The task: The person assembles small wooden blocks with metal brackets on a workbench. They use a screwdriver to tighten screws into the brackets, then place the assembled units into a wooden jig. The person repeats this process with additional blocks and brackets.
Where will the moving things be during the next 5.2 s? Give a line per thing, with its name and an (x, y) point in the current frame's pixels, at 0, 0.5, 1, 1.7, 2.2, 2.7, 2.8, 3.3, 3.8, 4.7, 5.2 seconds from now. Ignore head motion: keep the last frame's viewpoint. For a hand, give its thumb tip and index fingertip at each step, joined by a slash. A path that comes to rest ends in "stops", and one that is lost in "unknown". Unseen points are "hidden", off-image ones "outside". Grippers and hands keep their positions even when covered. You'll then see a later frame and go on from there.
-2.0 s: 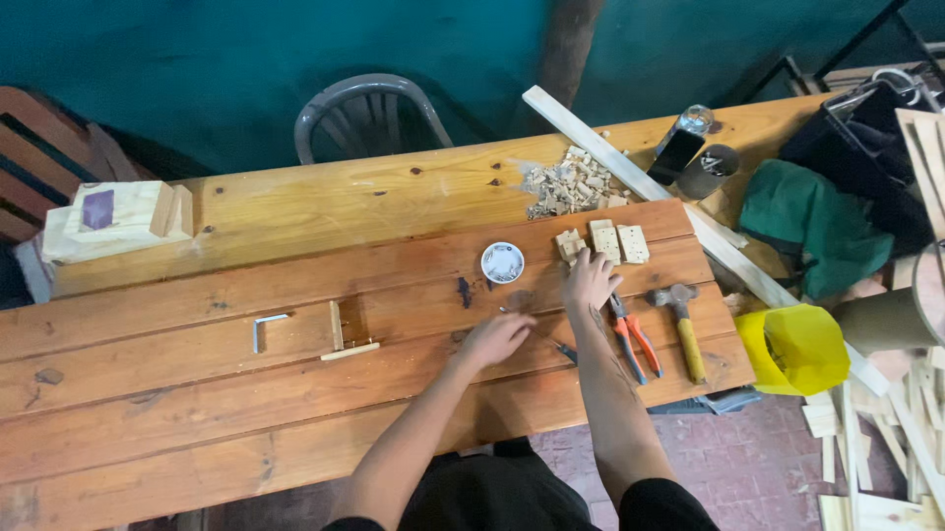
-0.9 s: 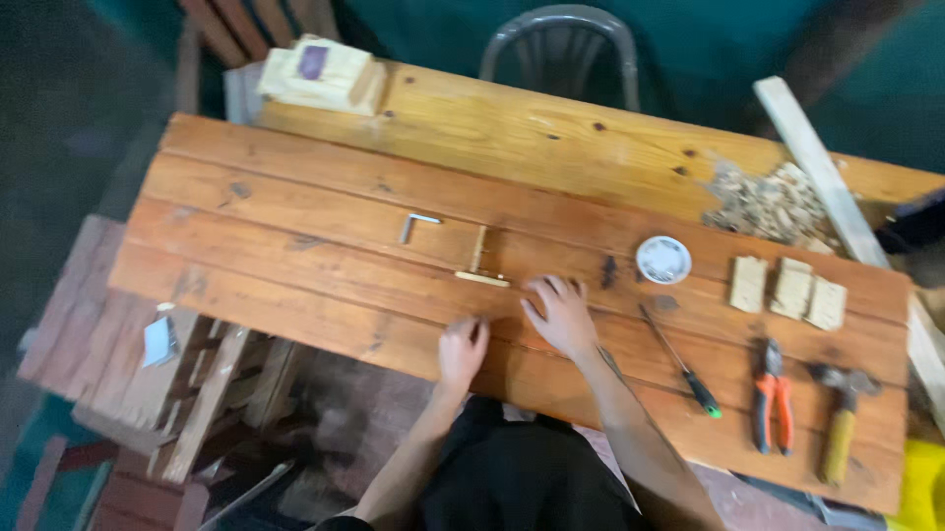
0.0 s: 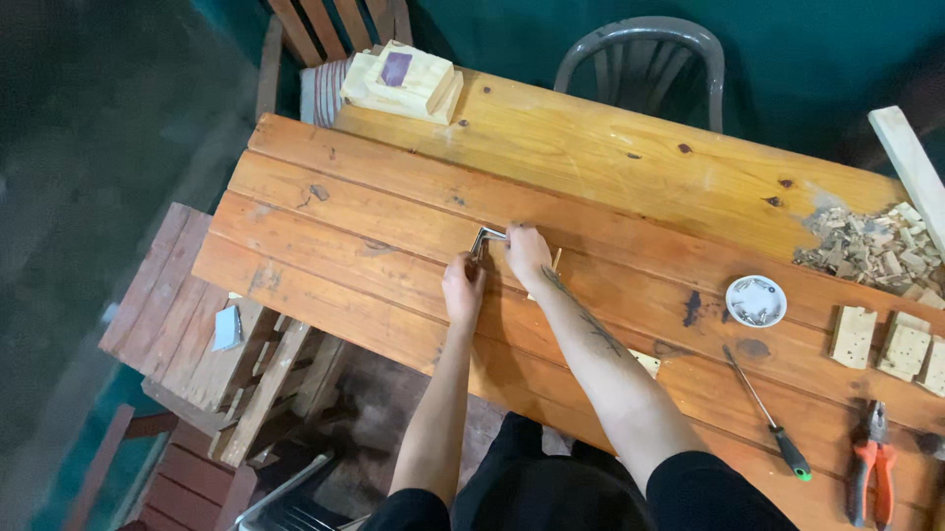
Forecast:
small drilled wooden block: (642, 364) (642, 364) (642, 364) (642, 364) (642, 364) (642, 364) (642, 364) (642, 364) (650, 346) stops
metal angle bracket: (483, 239) (535, 287) (647, 368) (647, 370) (640, 360) stops
left hand: (480, 267)/(472, 256) (527, 294)/(527, 288) (627, 370)/(641, 362) (627, 373)/(636, 355) (626, 364)/(632, 344) (629, 362)/(630, 347) (629, 362)/(630, 348) (631, 362)/(632, 348) (629, 361)/(633, 347) (630, 359)/(617, 339) (638, 381)/(640, 361)
right hand: (509, 246)/(512, 245) (563, 296)/(552, 286) (656, 376)/(660, 368) (655, 383)/(658, 375) (651, 373)/(655, 366) (653, 372)/(660, 367) stops

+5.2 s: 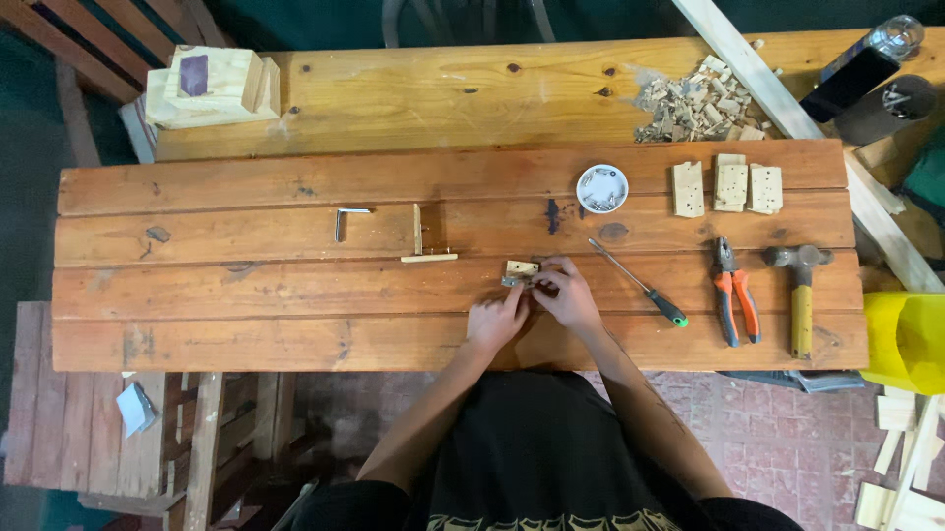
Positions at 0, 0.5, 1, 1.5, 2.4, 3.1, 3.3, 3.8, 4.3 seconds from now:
screwdriver with black and green handle: (644, 286) (644, 286) (644, 286) (644, 286) (644, 286) (644, 286) (649, 283) (615, 244) (546, 256)
left hand: (525, 304)/(521, 285) (521, 299)/(523, 287) (514, 302)/(519, 289) (519, 303)/(520, 283) (528, 289)/(527, 282) (527, 287)/(526, 282) stops
right hand: (534, 291)/(536, 280) (586, 197)/(584, 199) (582, 208)/(577, 210) (531, 282)/(531, 277) (532, 284)/(536, 281) (600, 288)/(632, 277) (638, 311)/(653, 300) (606, 266)/(626, 245) (551, 271)/(563, 255)

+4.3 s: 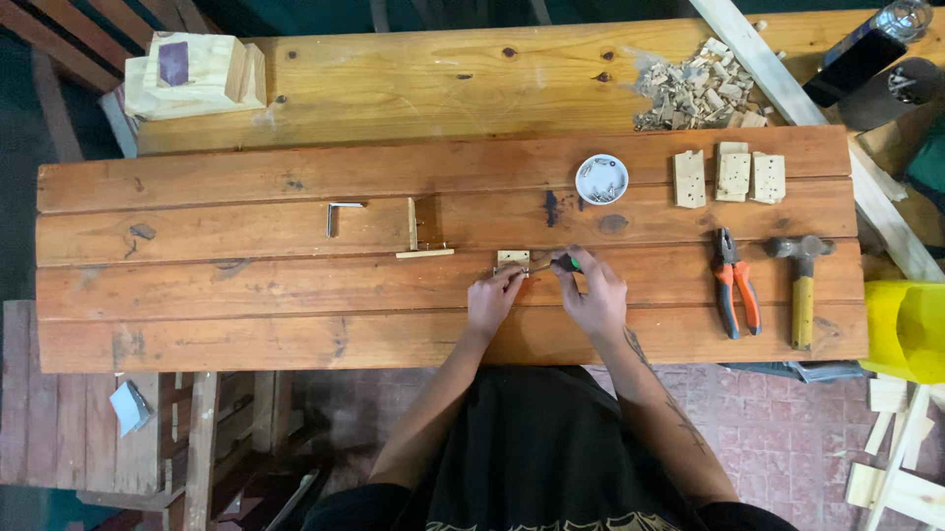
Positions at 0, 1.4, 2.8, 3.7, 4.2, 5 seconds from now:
screwdriver with black and green handle: (555, 261) (536, 261) (533, 267) (532, 266) (530, 266) (525, 261)
right hand: (553, 266)/(566, 249) (534, 259)/(548, 232) (545, 263)/(555, 243) (539, 268)/(555, 267) (548, 270)/(554, 272) (554, 260)/(536, 269)

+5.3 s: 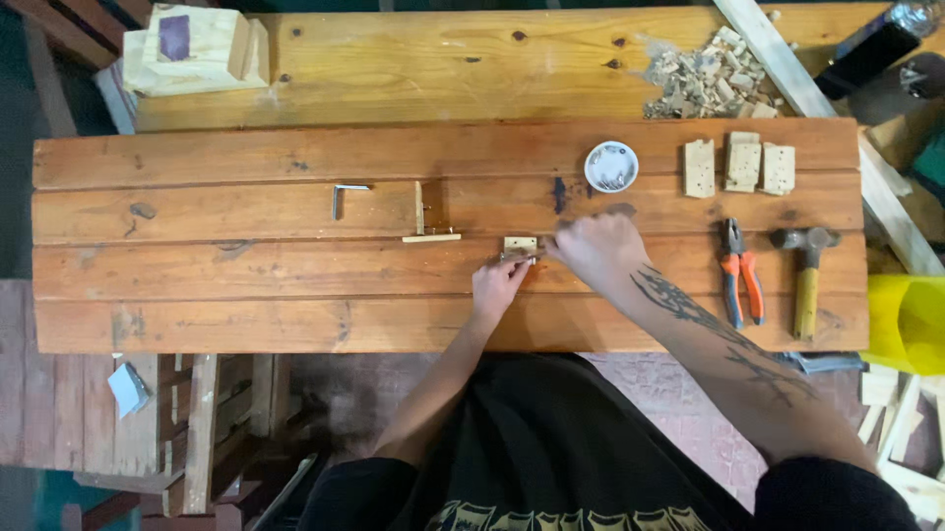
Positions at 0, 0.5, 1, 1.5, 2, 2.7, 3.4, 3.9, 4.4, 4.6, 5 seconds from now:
screwdriver with black and green handle: (543, 251) (617, 256) (603, 263) stops
small metal screw: hidden hidden hidden (538, 233) (517, 247) (502, 278) (540, 263) (532, 249) (517, 247) stops
left hand: (524, 263)/(517, 270) (534, 264)/(526, 266) (528, 285)/(495, 247) (526, 280)/(510, 240) (524, 282)/(509, 241) (500, 302)/(486, 231) (522, 300)/(491, 232) (522, 286)/(495, 226) (523, 284)/(510, 237) stops
right hand: (550, 252)/(578, 251) (627, 270)/(642, 267) (598, 169)/(599, 169) (538, 228)/(534, 222) (517, 251)/(514, 246) (515, 285)/(519, 283) (541, 266)/(542, 263) (535, 249)/(537, 237) (516, 253)/(529, 231) (516, 252)/(532, 238) (515, 250)/(535, 239)

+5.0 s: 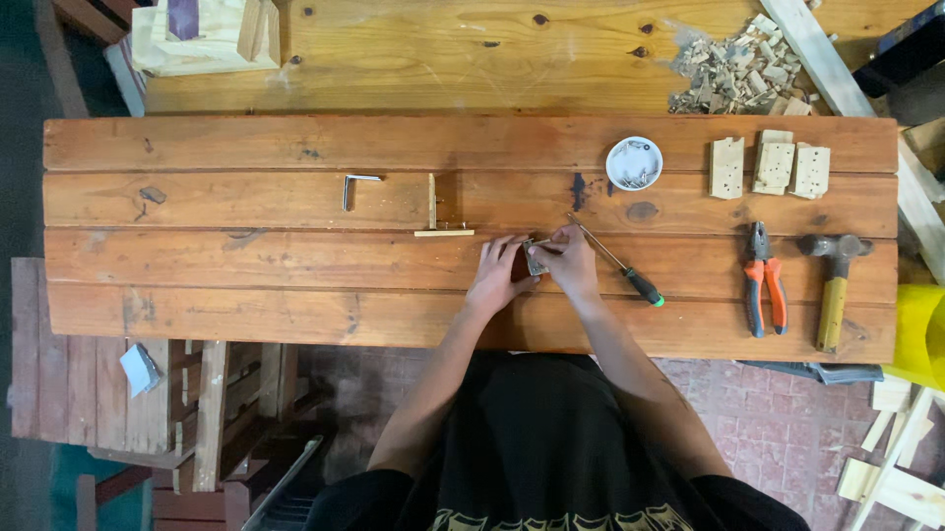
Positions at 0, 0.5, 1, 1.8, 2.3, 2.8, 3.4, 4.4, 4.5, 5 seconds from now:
screwdriver with black and green handle: (622, 267) (622, 267) (622, 267) (649, 268) (583, 246) (583, 252) (569, 242) (564, 237) (560, 243) (556, 248)
left hand: (537, 283)/(527, 238) (526, 262)/(524, 246) (526, 257)/(528, 249) (537, 255)/(538, 250) stops
right hand: (533, 250)/(553, 238) (529, 251)/(548, 234) (524, 252)/(539, 242) (657, 291)/(677, 275) (574, 251)/(591, 235) (571, 251)/(594, 238) (574, 245)/(578, 223) (558, 243)/(567, 224) (562, 250)/(567, 238) (554, 257)/(570, 249)

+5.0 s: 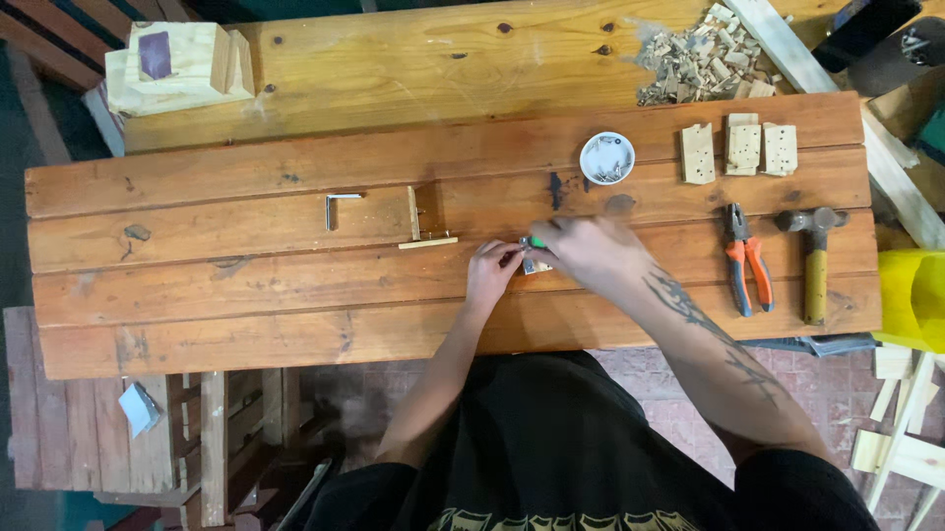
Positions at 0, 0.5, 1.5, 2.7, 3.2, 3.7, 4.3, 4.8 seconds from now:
small drilled wooden block: (539, 264) (540, 262) (527, 268) (533, 266) (537, 262) (541, 259) (517, 270) (517, 279)
screwdriver with black and green handle: (534, 242) (529, 229) (505, 224) (508, 244) (562, 250) (618, 255) (677, 243) (682, 246)
left hand: (520, 252)/(520, 249) (520, 251)/(520, 248) (518, 253)/(514, 248) (521, 252)/(516, 251) (522, 253)/(519, 248) (531, 254)/(522, 250) (514, 263)/(518, 257) (515, 293)/(517, 263)
right hand: (533, 251)/(547, 241) (532, 247)/(524, 236) (523, 231)/(526, 245) (520, 228)/(522, 240) (535, 237)/(525, 247) (618, 264)/(627, 258) (674, 248)/(701, 236) (689, 186)/(709, 183)

